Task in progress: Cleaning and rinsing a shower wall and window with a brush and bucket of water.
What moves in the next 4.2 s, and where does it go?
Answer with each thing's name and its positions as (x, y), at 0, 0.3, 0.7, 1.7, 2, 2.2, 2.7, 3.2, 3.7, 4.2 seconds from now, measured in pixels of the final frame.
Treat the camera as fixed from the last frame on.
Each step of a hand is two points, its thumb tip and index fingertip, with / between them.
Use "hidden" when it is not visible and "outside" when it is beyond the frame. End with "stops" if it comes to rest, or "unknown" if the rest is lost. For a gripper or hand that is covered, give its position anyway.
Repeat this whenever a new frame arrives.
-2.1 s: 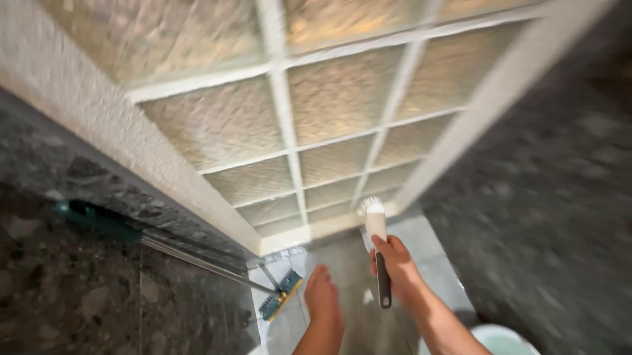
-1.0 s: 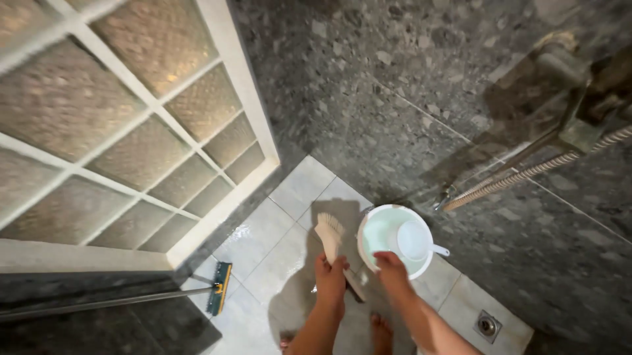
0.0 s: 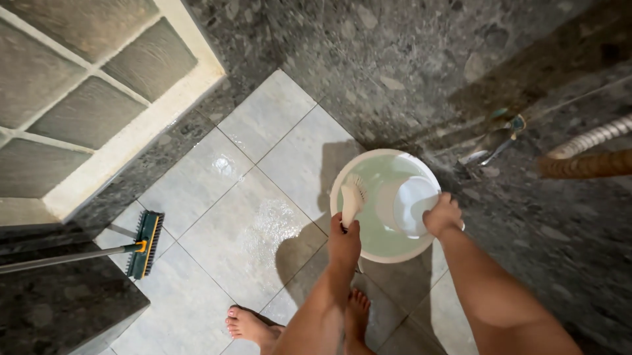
white plastic water dipper: (415, 205) (397, 206) (397, 212) hidden hidden hidden hidden hidden hidden hidden
right hand: (425, 214)/(442, 197) (421, 204)/(424, 193) (403, 230)/(404, 189) unknown

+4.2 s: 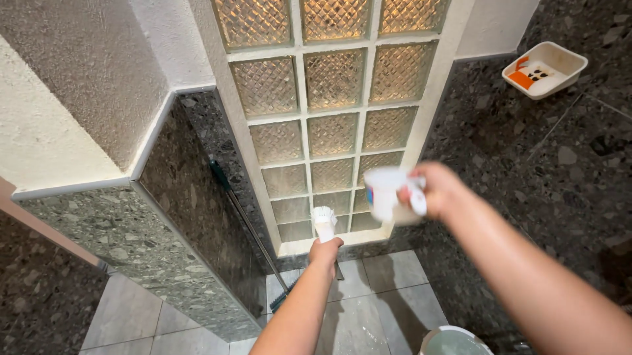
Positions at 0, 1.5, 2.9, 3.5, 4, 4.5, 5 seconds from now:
white scrub brush with grey handle: (327, 236) (340, 230) (417, 274) (401, 318) (432, 340) outside outside
white plastic water dipper: (392, 193) (417, 269) (499, 247) outside outside outside outside
left hand: (341, 241)/(335, 238) (355, 235)/(348, 234) (430, 285)/(424, 280) (414, 326)/(409, 322) (445, 345)/(439, 347) outside outside
right hand: (411, 175)/(404, 182) (413, 251)/(412, 252) (515, 245)/(502, 237) outside outside outside outside

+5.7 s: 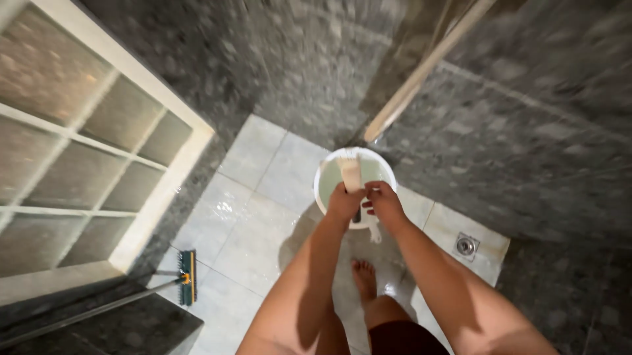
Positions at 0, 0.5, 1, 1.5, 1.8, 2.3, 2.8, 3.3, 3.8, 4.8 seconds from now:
white scrub brush with grey handle: (353, 185) (338, 196) (337, 199) (354, 190) (402, 178) (453, 216) outside (560, 257) outside outside
white plastic water dipper: (365, 207) (360, 206) (366, 193) (390, 191) (466, 199) (554, 308) hidden outside outside outside
left hand: (365, 190)/(362, 187) (347, 202)/(343, 198) (347, 203)/(344, 202) (367, 196)/(365, 190) (419, 193)/(418, 190) (477, 235)/(465, 223) outside (595, 287)/(574, 261) outside outside
right hand: (369, 190)/(366, 186) (366, 227)/(381, 221) (376, 209)/(380, 207) (393, 210)/(392, 226) (450, 224)/(444, 239) (514, 280)/(524, 287) unknown

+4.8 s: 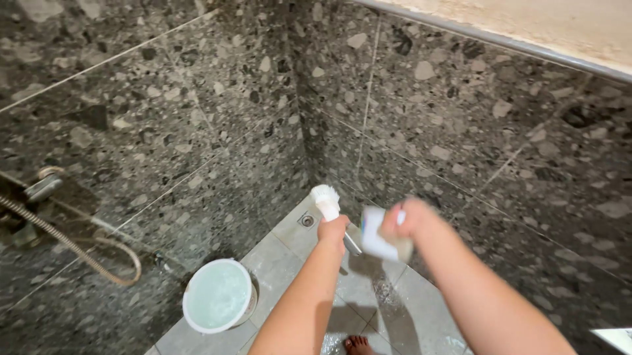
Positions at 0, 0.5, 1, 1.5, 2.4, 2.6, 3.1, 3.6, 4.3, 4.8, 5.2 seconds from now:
white scrub brush with grey handle: (332, 215) (335, 221) (354, 243) (426, 245) (395, 268) (358, 266) (258, 290) (207, 297) (176, 155) (93, 151) (100, 125)
white plastic water dipper: (385, 233) (404, 159) (417, 309) (506, 218) (468, 266) (405, 279) (334, 288) (222, 285) (183, 245) stops
left hand: (347, 219)/(341, 213) (351, 224)/(343, 220) (367, 245)/(359, 241) (444, 256)/(436, 248) (408, 275)/(400, 268) (370, 274)/(363, 268) (271, 289)/(264, 286) (214, 288)/(215, 285) (156, 194)/(166, 191) (114, 178)/(130, 170) (112, 194)/(127, 187)
right hand: (398, 204)/(398, 207) (400, 191)/(397, 195) (422, 300)/(421, 304) (513, 223)/(504, 229) (491, 258)/(491, 263) (413, 271)/(413, 278) (332, 284)/(332, 291) (234, 270)/(233, 269) (170, 167)/(181, 164) (87, 158)/(114, 148) (80, 129)/(108, 128)

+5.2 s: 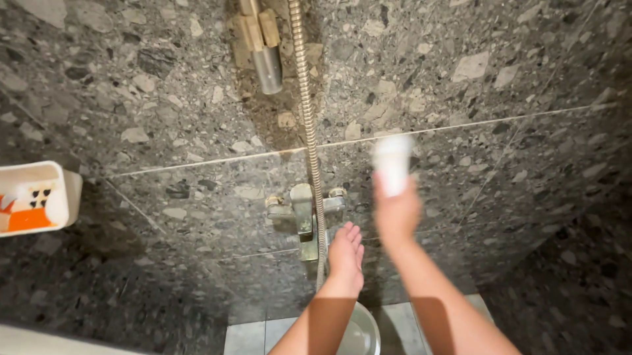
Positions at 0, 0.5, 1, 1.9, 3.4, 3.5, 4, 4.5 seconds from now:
white scrub brush with grey handle: (394, 177) (423, 173) (480, 150) (370, 184) (375, 193) (378, 191) (384, 184) (359, 169)
left hand: (343, 229)/(351, 223) (355, 221)/(361, 216) (353, 219)/(358, 214) (354, 223)/(358, 219) (347, 237)/(351, 230) (347, 234)/(350, 226) (350, 233)/(351, 225) (347, 228)/(347, 219)
right hand: (378, 174)/(395, 182) (406, 166)/(418, 175) (460, 140)/(465, 152) (359, 187)/(372, 189) (358, 196)/(365, 183) (367, 195)/(374, 185) (374, 185)/(384, 177) (343, 181)/(349, 164)

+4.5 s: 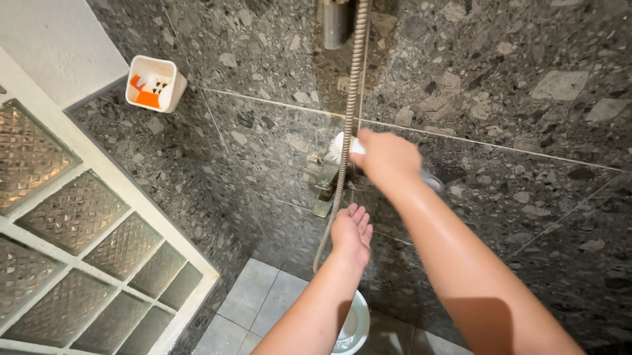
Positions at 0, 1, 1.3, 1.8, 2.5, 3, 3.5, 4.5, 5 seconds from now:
white scrub brush with grey handle: (369, 156) (335, 168) (338, 163) (342, 169) (325, 216) (310, 215) (314, 214) (274, 197) (258, 168)
left hand: (348, 209)/(355, 203) (331, 213)/(343, 207) (322, 214)/(334, 207) (293, 213)/(304, 201) (279, 226)/(292, 214) (291, 234)/(305, 225) (290, 230)/(305, 223) (290, 215)/(302, 206) (279, 183)/(297, 183)
right hand: (347, 159)/(364, 147) (308, 183)/(326, 163) (316, 174)/(333, 157) (318, 178)/(340, 169) (310, 220)/(331, 215) (283, 223)/(302, 213) (294, 218)/(314, 209) (273, 212)/(288, 196) (249, 177)/(263, 162)

